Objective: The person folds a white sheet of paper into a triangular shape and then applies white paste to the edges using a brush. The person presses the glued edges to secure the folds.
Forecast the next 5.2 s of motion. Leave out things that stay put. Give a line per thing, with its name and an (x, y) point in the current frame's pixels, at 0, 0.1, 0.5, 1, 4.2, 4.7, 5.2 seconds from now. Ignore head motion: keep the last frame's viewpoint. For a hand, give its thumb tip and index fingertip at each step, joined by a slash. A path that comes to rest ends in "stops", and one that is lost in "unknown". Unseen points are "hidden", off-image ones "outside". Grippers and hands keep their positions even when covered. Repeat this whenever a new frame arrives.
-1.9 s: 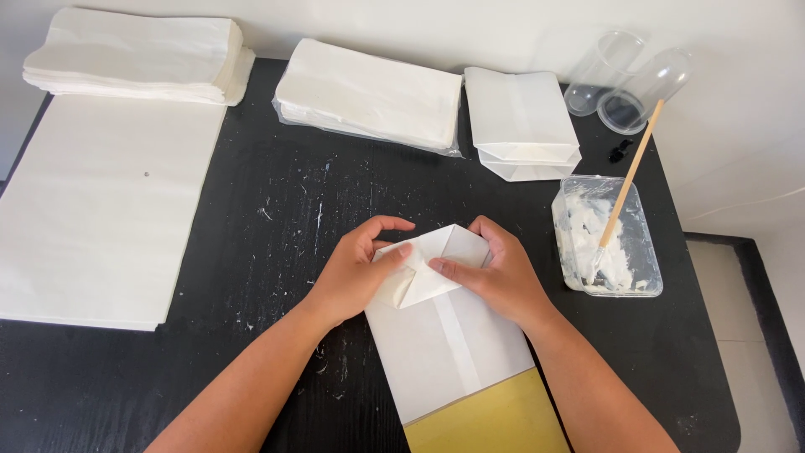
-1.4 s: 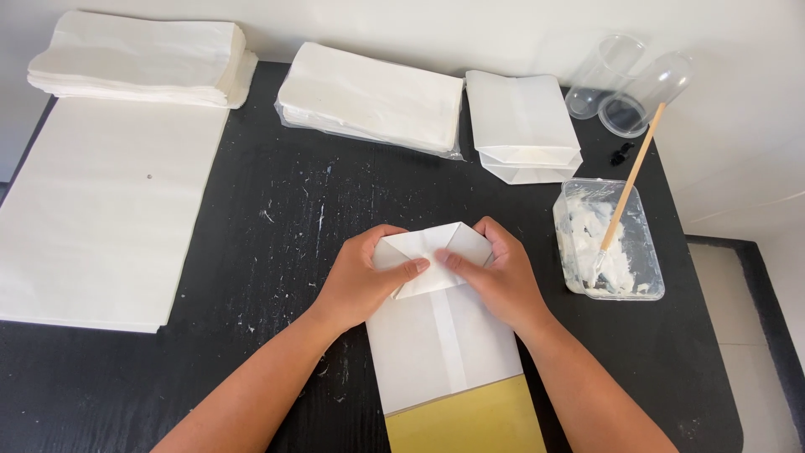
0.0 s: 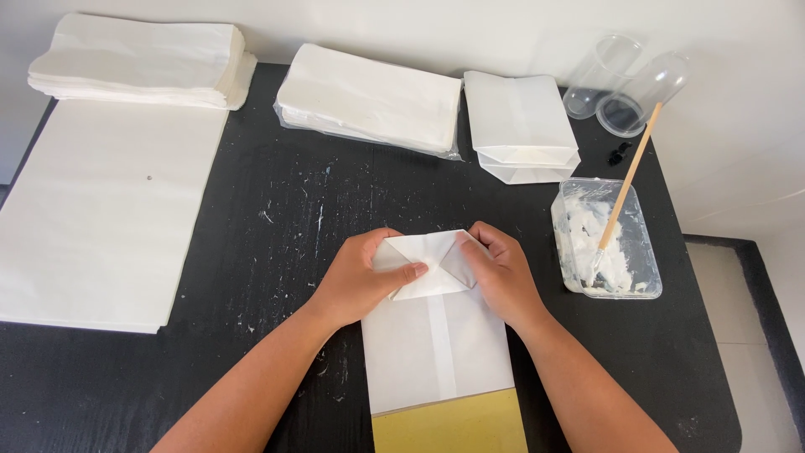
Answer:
white paper bag with yellow card insert: (439, 356) (438, 356) (439, 355) (428, 345) (413, 340) stops
clear plastic tub of white paste: (605, 239) (605, 239) (605, 239) (605, 239) (584, 238) (586, 228) (594, 229)
left hand: (423, 275)/(416, 260) (423, 274)/(416, 260) (387, 238)/(402, 249) (416, 250)/(403, 230) outside unknown
right hand: (458, 238)/(460, 253) (455, 240)/(461, 254) (437, 255)/(459, 256) (437, 245)/(456, 248) (665, 190)/(657, 200) (659, 190)/(650, 200) (647, 191)/(628, 195)

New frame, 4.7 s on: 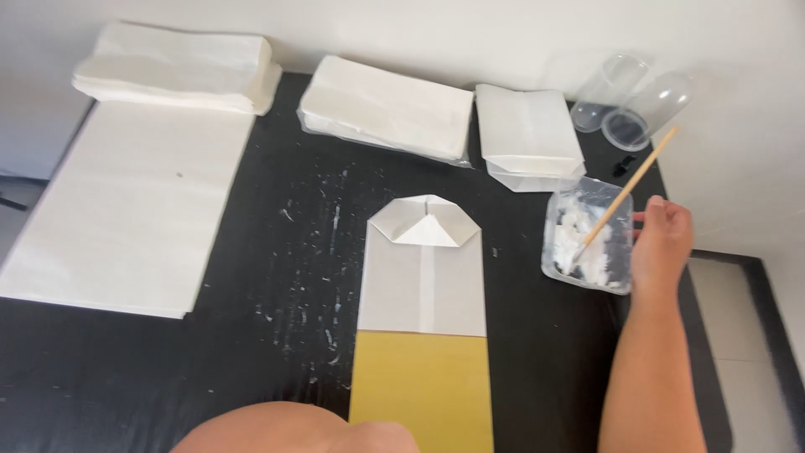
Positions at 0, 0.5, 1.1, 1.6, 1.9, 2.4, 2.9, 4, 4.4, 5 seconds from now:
white paper bag with yellow card insert: (421, 327) (421, 327) (430, 317) (428, 317) (427, 319) (425, 334) (439, 347) (442, 336) stops
long wooden paste brush: (623, 196) (623, 196) (642, 193) (706, 188) (715, 193) (726, 191) (723, 215) (565, 227) (556, 229) (564, 233)
right hand: (658, 201)/(650, 210) (646, 201)/(628, 205) (618, 201)/(632, 189) (674, 193)/(662, 185) (669, 203)/(661, 196) (683, 195)/(680, 195) (727, 203)/(718, 209) (519, 234)/(527, 228) (509, 238)/(516, 230) (513, 241)/(520, 237)

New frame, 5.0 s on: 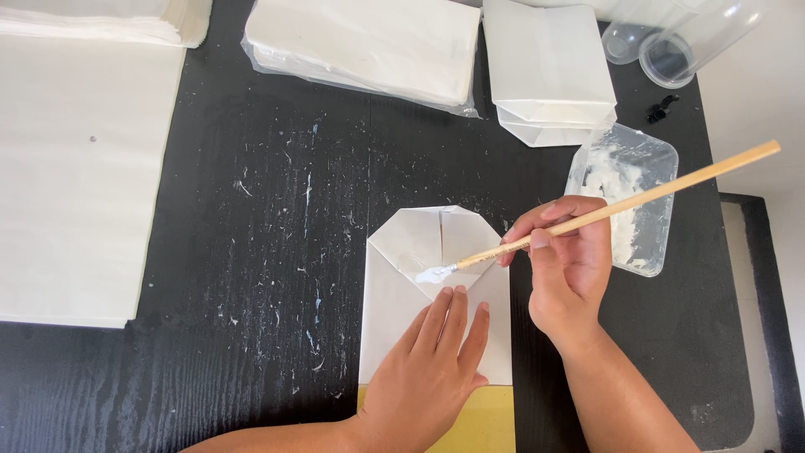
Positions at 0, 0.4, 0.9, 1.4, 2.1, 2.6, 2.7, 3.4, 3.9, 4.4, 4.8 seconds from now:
white paper bag with yellow card insert: (438, 327) (437, 327) (437, 326) (437, 329) (456, 341) (469, 340) stops
long wooden paste brush: (599, 214) (607, 213) (604, 217) (613, 216) (665, 204) (656, 195) (645, 192) (643, 199) (643, 211) (641, 191) (597, 184)
left hand: (480, 380)/(483, 308) (482, 381)/(486, 313) (484, 387)/(490, 319) (503, 390)/(492, 394) (415, 320)/(413, 234) (431, 285)/(446, 264) stops
right hand: (534, 231)/(543, 225) (540, 233)/(549, 224) (538, 237)/(546, 227) (551, 237)/(560, 228) (639, 198)/(651, 191) (591, 208)/(606, 200) (577, 212)/(594, 201) (562, 218)/(586, 209) (552, 229)/(577, 221) (569, 213)/(588, 204) (567, 190)/(575, 183)

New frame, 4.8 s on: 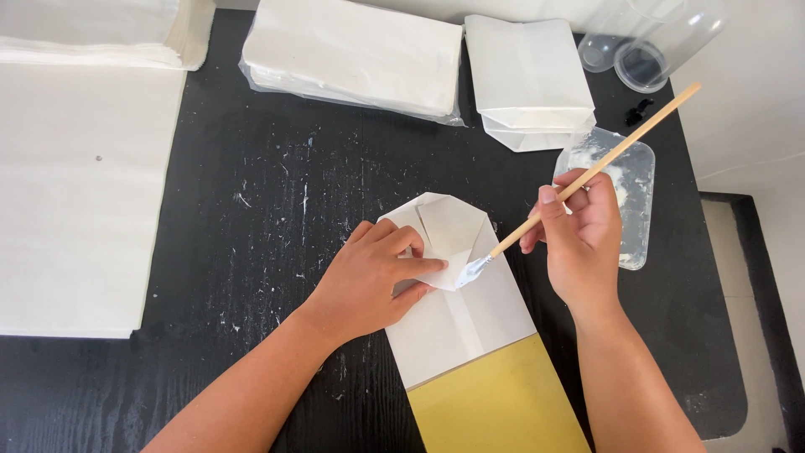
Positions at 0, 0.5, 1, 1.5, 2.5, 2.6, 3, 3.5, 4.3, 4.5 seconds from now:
long wooden paste brush: (579, 184) (582, 181) (597, 178) (574, 182) (580, 181) (600, 173) (606, 182) (602, 187) (640, 190) (634, 198)
right hand: (552, 190)/(559, 184) (548, 192)/(558, 182) (568, 184)/(579, 175) (544, 192)/(558, 178) (551, 192)/(566, 178) (558, 188)/(576, 174) (570, 196)/(582, 176) (564, 214)/(572, 184) (571, 221)/(583, 194) (569, 223)/(584, 200)

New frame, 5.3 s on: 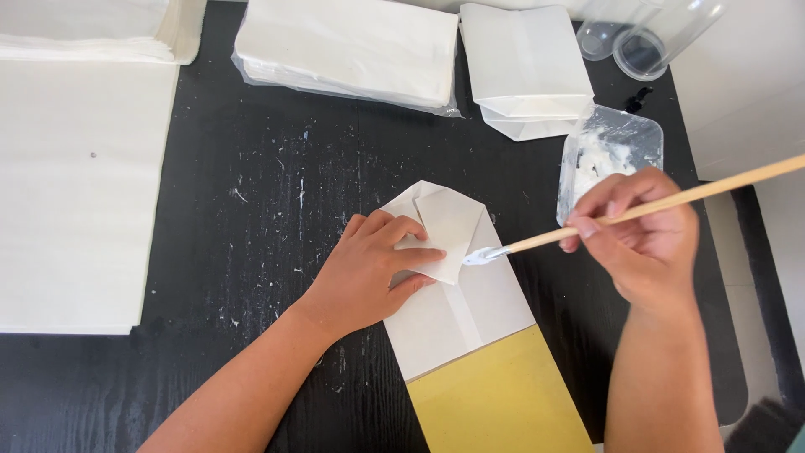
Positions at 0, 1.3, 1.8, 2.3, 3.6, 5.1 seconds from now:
white paper bag with yellow card insert: (468, 331) (464, 330) (465, 331) (466, 331) (465, 332) (449, 321)
long wooden paste brush: (642, 210) (627, 222) (633, 217) (643, 220) (667, 127) (662, 125)
left hand: (426, 278)/(440, 261) (425, 279)/(433, 257) (426, 278)/(434, 256) (426, 278)/(435, 256) (424, 280)/(435, 252) (408, 241)/(419, 207)
right hand: (584, 224)/(611, 221) (576, 228)/(595, 212) (575, 222)/(595, 209) (579, 224)/(597, 213) (643, 132)/(714, 99) (444, 244)/(437, 203)

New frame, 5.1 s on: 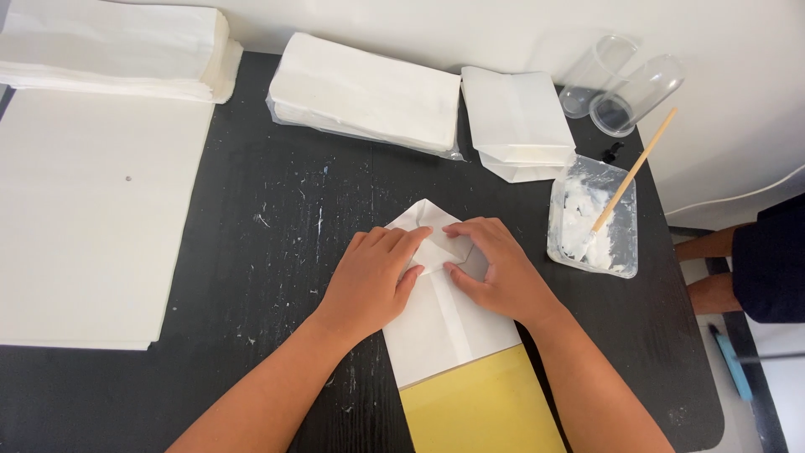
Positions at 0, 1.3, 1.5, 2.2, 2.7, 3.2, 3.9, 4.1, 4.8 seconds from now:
left hand: (418, 267)/(428, 236) (387, 274)/(404, 262) (411, 275)/(416, 246) (400, 273)/(394, 270) (392, 273)/(384, 276) (393, 276)/(388, 275) (393, 283)/(397, 270) (395, 273)/(392, 264) (392, 282)/(397, 225)
right hand: (450, 271)/(443, 233) (444, 264)/(431, 234) (443, 264)/(431, 235) (449, 262)/(442, 240) (443, 266)/(431, 241) (452, 265)/(446, 244) (448, 268)/(437, 247) (456, 266)/(446, 237) (704, 192)/(720, 178)

